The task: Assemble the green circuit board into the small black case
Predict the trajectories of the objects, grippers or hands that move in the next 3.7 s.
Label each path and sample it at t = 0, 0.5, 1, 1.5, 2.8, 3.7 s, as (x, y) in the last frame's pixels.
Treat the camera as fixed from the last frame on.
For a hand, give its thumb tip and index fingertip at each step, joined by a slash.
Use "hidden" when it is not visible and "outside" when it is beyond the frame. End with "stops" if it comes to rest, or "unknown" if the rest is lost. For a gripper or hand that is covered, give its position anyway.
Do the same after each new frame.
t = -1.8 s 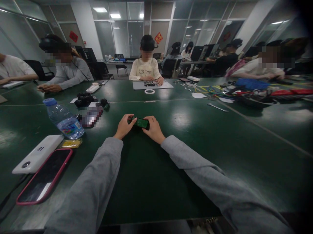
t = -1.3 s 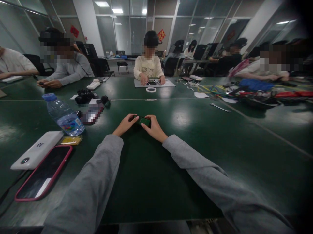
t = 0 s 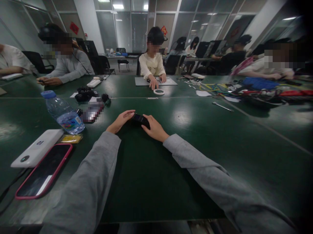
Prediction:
small black case: (141, 120) (156, 113) stops
right hand: (143, 126)/(143, 115) (159, 111)/(159, 111) (160, 110)/(157, 115) (161, 110)/(157, 114) (161, 110)/(159, 112) (160, 113)/(159, 113)

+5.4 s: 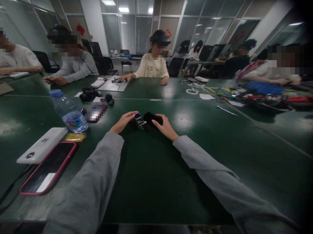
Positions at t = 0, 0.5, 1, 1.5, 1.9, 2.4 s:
small black case: (153, 119) (187, 113) hidden hidden hidden hidden
green circuit board: (140, 122) (141, 122) (140, 121) (140, 121) (137, 117) (144, 116)
right hand: (154, 121)/(156, 116) (189, 116)/(194, 109) unknown

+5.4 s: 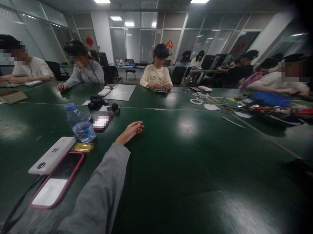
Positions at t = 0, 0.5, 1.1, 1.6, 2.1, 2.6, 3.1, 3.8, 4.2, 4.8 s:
small black case: hidden (214, 130) (139, 136) (142, 134) (147, 130) (146, 129) (142, 132) (141, 131) (141, 132) (144, 130)
green circuit board: hidden hidden (141, 133) (142, 133) (146, 129) (145, 133) hidden hidden hidden hidden

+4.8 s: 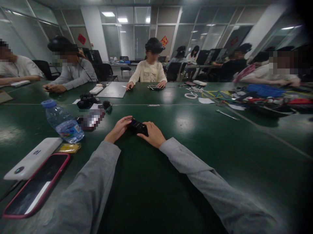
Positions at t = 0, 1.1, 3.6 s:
right hand: (138, 134)/(142, 125) (139, 132)/(143, 135) unknown

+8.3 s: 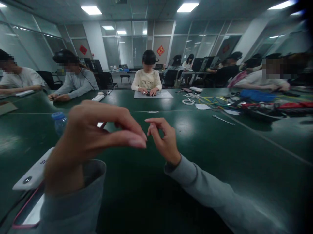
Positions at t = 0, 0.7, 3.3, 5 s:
left hand: (141, 124)/(138, 127) (130, 124)/(135, 127) unknown
right hand: (152, 127)/(147, 122) (134, 140)/(138, 131) unknown

